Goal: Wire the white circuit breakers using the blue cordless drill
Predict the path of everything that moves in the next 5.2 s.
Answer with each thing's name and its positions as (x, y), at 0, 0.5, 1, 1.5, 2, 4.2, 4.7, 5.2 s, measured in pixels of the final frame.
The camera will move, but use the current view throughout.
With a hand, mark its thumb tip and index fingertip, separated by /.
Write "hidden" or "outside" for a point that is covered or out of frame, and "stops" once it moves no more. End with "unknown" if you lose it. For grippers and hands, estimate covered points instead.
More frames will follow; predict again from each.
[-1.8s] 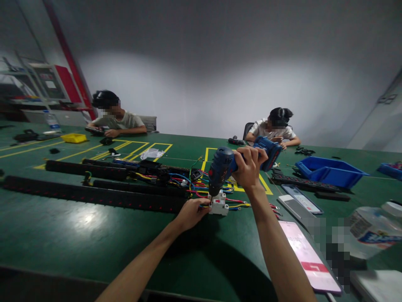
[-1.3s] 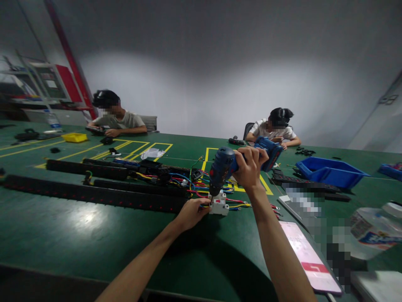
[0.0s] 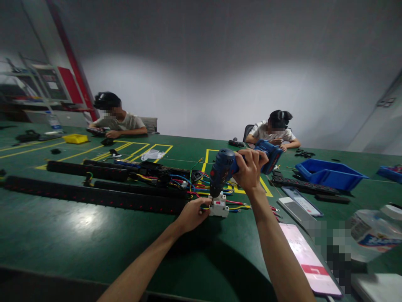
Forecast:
blue cordless drill: (239, 164) (239, 164) (239, 164) (241, 163) (246, 164) (264, 175) stops
left hand: (207, 210)/(213, 203) (208, 210)/(213, 205) (208, 211)/(213, 205) (208, 211)/(212, 205) (208, 211)/(212, 206) (197, 209)/(206, 206) (196, 205)/(195, 207) (196, 203)/(194, 206)
right hand: (237, 163)/(232, 155) (238, 163)/(232, 155) (237, 163)/(231, 155) (238, 162)/(234, 155) (244, 162)/(244, 156) (257, 174)/(268, 169) stops

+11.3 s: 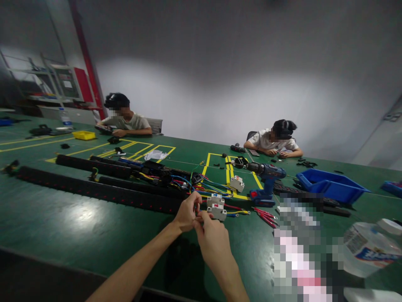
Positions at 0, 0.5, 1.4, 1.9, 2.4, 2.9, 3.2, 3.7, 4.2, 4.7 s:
short red wire with metal lug: hidden hidden hidden hidden hidden (264, 218) (247, 192) (213, 199) (211, 203) (210, 202)
left hand: (206, 214)/(200, 203) (211, 214)/(205, 206) (209, 207)/(205, 206) (209, 207)/(205, 206) (209, 206)/(205, 206) (209, 206)/(206, 207) (209, 206)/(206, 207) (209, 207)/(211, 203) (210, 208)/(210, 204) (209, 207)/(210, 207)
right hand: (198, 221)/(199, 217) (229, 202)/(227, 204) (251, 206)/(248, 201) (253, 209)/(249, 205) (255, 209)/(252, 206) (257, 206)/(253, 203) (251, 192)/(247, 189) (215, 201)/(210, 194) (213, 205)/(207, 196) (214, 206)/(207, 196)

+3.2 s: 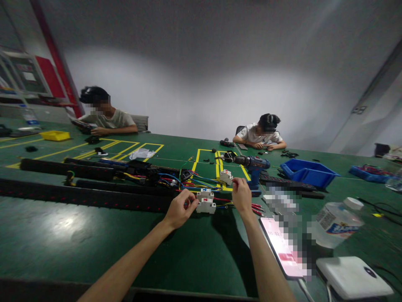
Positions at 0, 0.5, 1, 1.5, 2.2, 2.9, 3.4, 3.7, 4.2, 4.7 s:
short red wire with metal lug: (235, 184) (201, 193) (199, 197) (199, 196) (220, 198) (219, 205) (220, 204) (219, 201) (222, 204) (225, 210)
left hand: (197, 200)/(195, 201) (198, 201)/(200, 197) (198, 202)/(199, 198) (198, 201)/(198, 201) (200, 205)/(201, 195) (199, 207)/(201, 202) (198, 207)/(201, 202) (198, 207)/(201, 202) (199, 207)/(201, 201) (207, 214)/(212, 201)
right hand: (238, 184)/(234, 181) (203, 194)/(198, 189) (202, 199)/(195, 191) (203, 199)/(195, 190) (218, 197)/(214, 196) (222, 210)/(216, 208) (224, 211)/(218, 204) (224, 201)/(217, 197) (229, 199)/(222, 192) (237, 213)/(233, 210)

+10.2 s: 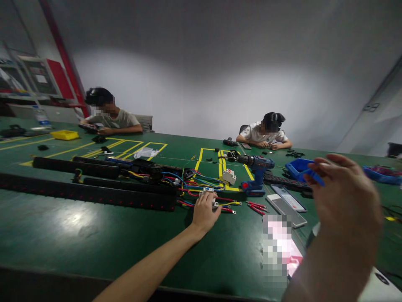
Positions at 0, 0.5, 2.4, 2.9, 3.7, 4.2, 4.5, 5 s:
blue cordless drill: (258, 170) hidden (261, 158) (249, 156) (244, 156) (242, 156) (240, 155) (238, 155)

